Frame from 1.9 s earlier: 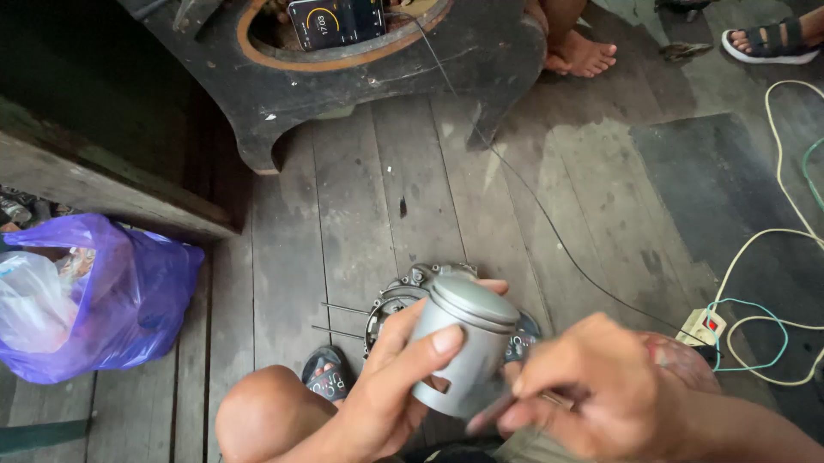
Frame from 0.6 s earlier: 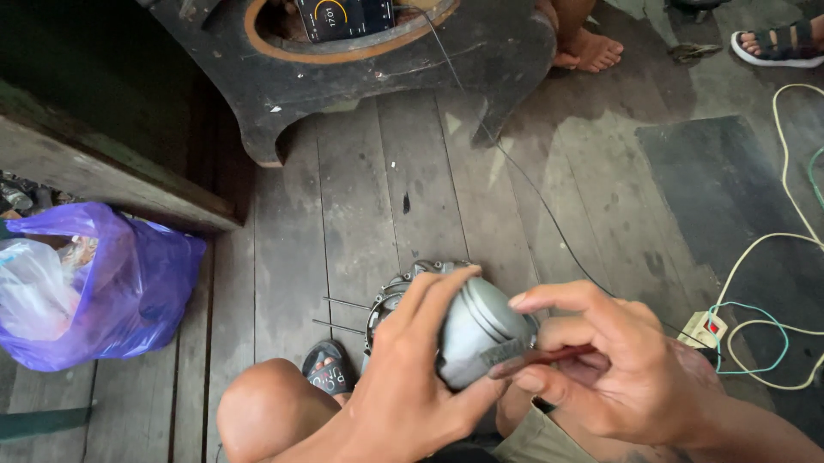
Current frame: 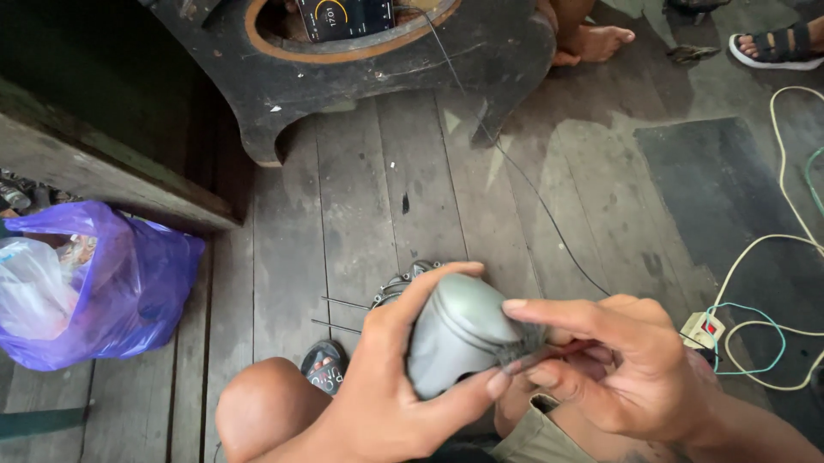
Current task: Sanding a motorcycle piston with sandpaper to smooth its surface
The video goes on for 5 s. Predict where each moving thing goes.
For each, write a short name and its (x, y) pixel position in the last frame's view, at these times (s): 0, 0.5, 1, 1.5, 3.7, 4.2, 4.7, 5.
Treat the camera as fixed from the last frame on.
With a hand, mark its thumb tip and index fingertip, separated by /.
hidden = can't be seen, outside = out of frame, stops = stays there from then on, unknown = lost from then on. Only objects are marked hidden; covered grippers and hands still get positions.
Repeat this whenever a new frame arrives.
silver metal piston: (461, 337) (469, 344) (481, 323) (465, 325) (417, 296) (446, 312) (442, 313) (452, 318)
small red-handled brush: (547, 354) (553, 355) (533, 347) (612, 318) hidden (529, 266) (519, 337) (522, 330)
left hand: (505, 375)/(486, 277) (503, 391)/(502, 289) (491, 367)/(476, 258) (499, 373)/(500, 282) (453, 320)/(448, 256) (454, 344)/(468, 250) (462, 353)/(440, 251) (472, 352)/(434, 251)
right hand: (530, 369)/(513, 308) (536, 378)/(512, 308) (514, 360)/(487, 267) (605, 366)/(557, 265) unknown

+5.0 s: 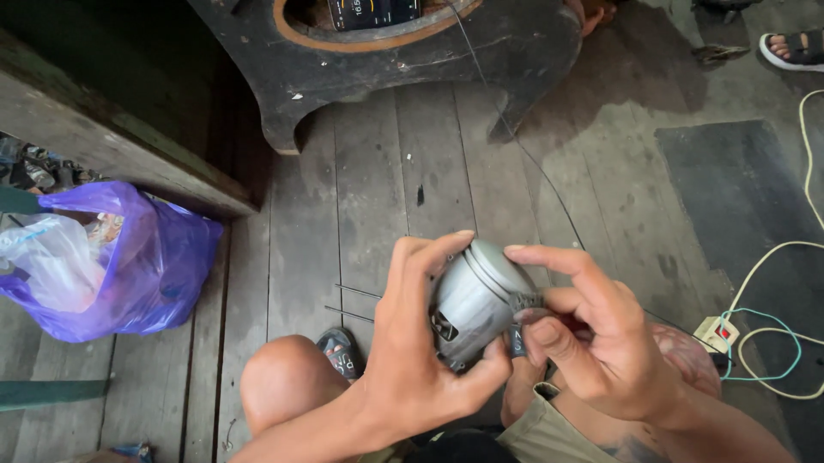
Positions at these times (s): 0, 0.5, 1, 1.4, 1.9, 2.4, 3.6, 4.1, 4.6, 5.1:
silver metal piston: (479, 302) (472, 330) (490, 340) (509, 357) (504, 383) (508, 339) (474, 277) (493, 306) (484, 309) (482, 302)
small red-handled brush: (546, 318) (567, 357) (573, 364) (579, 400) (595, 415) (581, 361) (615, 333) (523, 384) (572, 300) (519, 360)
left hand: (497, 336)/(464, 237) (475, 374)/(491, 265) (516, 380)/(485, 277) (520, 413)/(499, 341) (479, 432)/(515, 316) (529, 384)/(513, 324) (452, 279)/(491, 290) (466, 304)/(500, 286) (456, 306)/(493, 288) (462, 304)/(499, 278)
right hand: (535, 321)/(514, 252) (561, 377)/(528, 282) (569, 388)/(540, 288) (575, 407)/(541, 311) (583, 423)/(562, 349) (572, 374)/(532, 291) (606, 338)/(604, 313) (542, 380)/(521, 349) (554, 323)/(548, 296) (543, 354)/(525, 330)

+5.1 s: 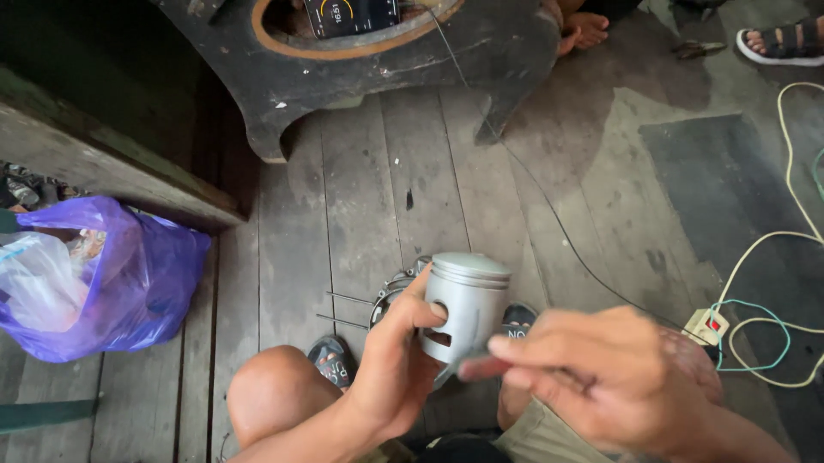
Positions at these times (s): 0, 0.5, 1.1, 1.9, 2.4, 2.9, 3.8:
silver metal piston: (463, 309) (468, 293) (454, 335) (454, 304) (480, 339) (469, 326) (469, 310)
small red-handled brush: (500, 367) (559, 314) (569, 348) (565, 322) (575, 325) (558, 319) (541, 321)
left hand: (442, 312)/(481, 284) (481, 329)/(447, 234) (497, 372)/(410, 281) (470, 353)/(429, 237) (483, 380)/(459, 271) (481, 374)/(485, 269) (445, 279)/(499, 331)
right hand: (523, 360)/(504, 337) (540, 319)/(545, 296) (564, 355)/(561, 325) (557, 333)/(551, 313) (553, 341)/(547, 322) (549, 334)/(536, 322) (531, 329)/(536, 318)

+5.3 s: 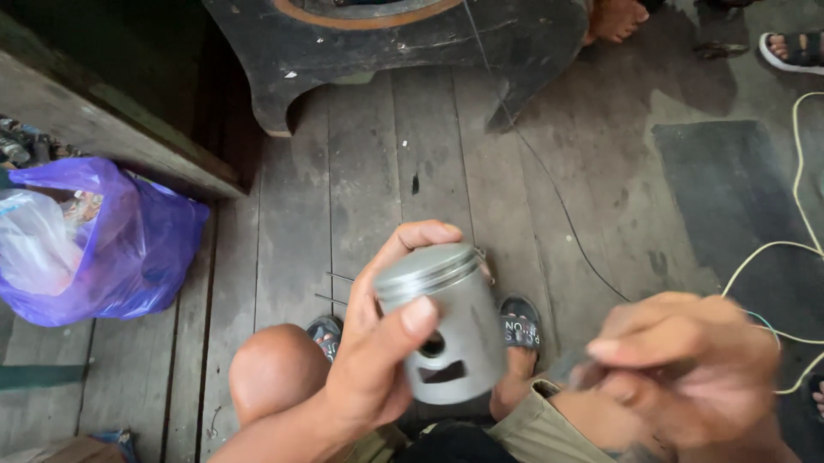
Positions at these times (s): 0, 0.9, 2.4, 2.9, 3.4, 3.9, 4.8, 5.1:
silver metal piston: (440, 324) (472, 336) (495, 307) (500, 326) (496, 332) (507, 334) (496, 328) (504, 345)
small red-handled brush: (603, 370) (517, 383) (561, 332) (595, 355) (594, 350) (590, 345) (591, 353) (600, 354)
left hand: (429, 310)/(455, 244) (482, 295)/(493, 272) (528, 346)/(513, 225) (537, 380)/(537, 258) (523, 379)/(549, 273) (536, 374)/(513, 241) (526, 377)/(540, 269) (497, 369)/(571, 306)
right hand: (602, 383)/(592, 352) (533, 393)/(525, 376) (553, 345)/(540, 263) (593, 365)/(553, 288) (592, 363)/(552, 290) (583, 361)/(548, 288) (578, 369)/(548, 285) (590, 375)/(552, 303)

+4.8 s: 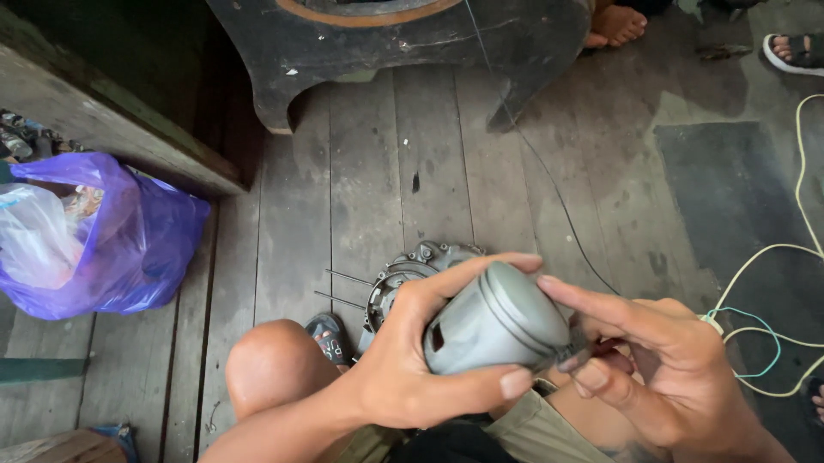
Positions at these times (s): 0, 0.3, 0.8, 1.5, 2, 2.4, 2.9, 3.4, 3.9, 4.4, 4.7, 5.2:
silver metal piston: (494, 327) (503, 343) (522, 337) (517, 331) (521, 324) (506, 320) (517, 344) (514, 320) (527, 346) (507, 332) (510, 338) (515, 383)
small red-handled brush: (590, 352) (598, 354) (585, 364) (602, 357) (602, 322) (576, 341) (594, 368) (569, 356) (612, 383) (572, 366) (576, 359) (591, 351)
left hand: (524, 375)/(540, 268) (495, 366)/(570, 305) (539, 377)/(522, 253) (536, 375)/(538, 310) (502, 308)/(549, 267) (540, 368)/(528, 265) (532, 393)/(545, 287) (532, 363)/(511, 259) (539, 377)/(543, 272) (538, 374)/(533, 282) (554, 385)/(535, 297) (553, 428)/(521, 319)
right hand: (576, 368)/(548, 284) (588, 375)/(551, 302) (569, 379)/(540, 283) (582, 376)/(556, 288) (596, 339)/(555, 271) (561, 359)/(543, 293) (569, 393)/(553, 325) (540, 380)/(539, 313) (600, 412)/(569, 351) (573, 373)/(554, 342) (565, 372)/(563, 339) (587, 355)/(584, 327)

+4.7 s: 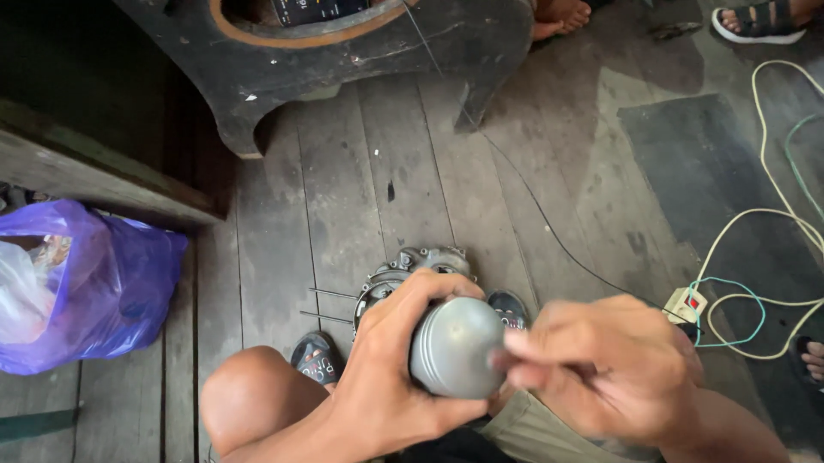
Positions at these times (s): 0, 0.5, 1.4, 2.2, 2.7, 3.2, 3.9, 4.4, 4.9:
silver metal piston: (457, 347) (464, 392) (443, 338) (437, 343) (435, 339) (435, 338) (435, 336) (438, 344) (436, 345)
small red-handled brush: (521, 360) (535, 350) (530, 322) (518, 348) (501, 361) (498, 365) (510, 332) (521, 354) (523, 332)
left hand: (504, 388)/(476, 304) (503, 432)/(464, 327) (487, 367)/(464, 294) (486, 369)/(458, 301) (482, 359)/(457, 297) (484, 362)/(457, 296) (482, 364)/(457, 296) (493, 371)/(460, 299) (486, 370)/(459, 294)
right hand: (512, 374)/(509, 342) (532, 354)/(527, 327) (506, 336)/(504, 312) (495, 347)/(496, 322) (487, 364)/(487, 340) (486, 365)/(478, 341) (485, 354)/(489, 325) (505, 381)/(492, 349) (503, 352)/(488, 300)

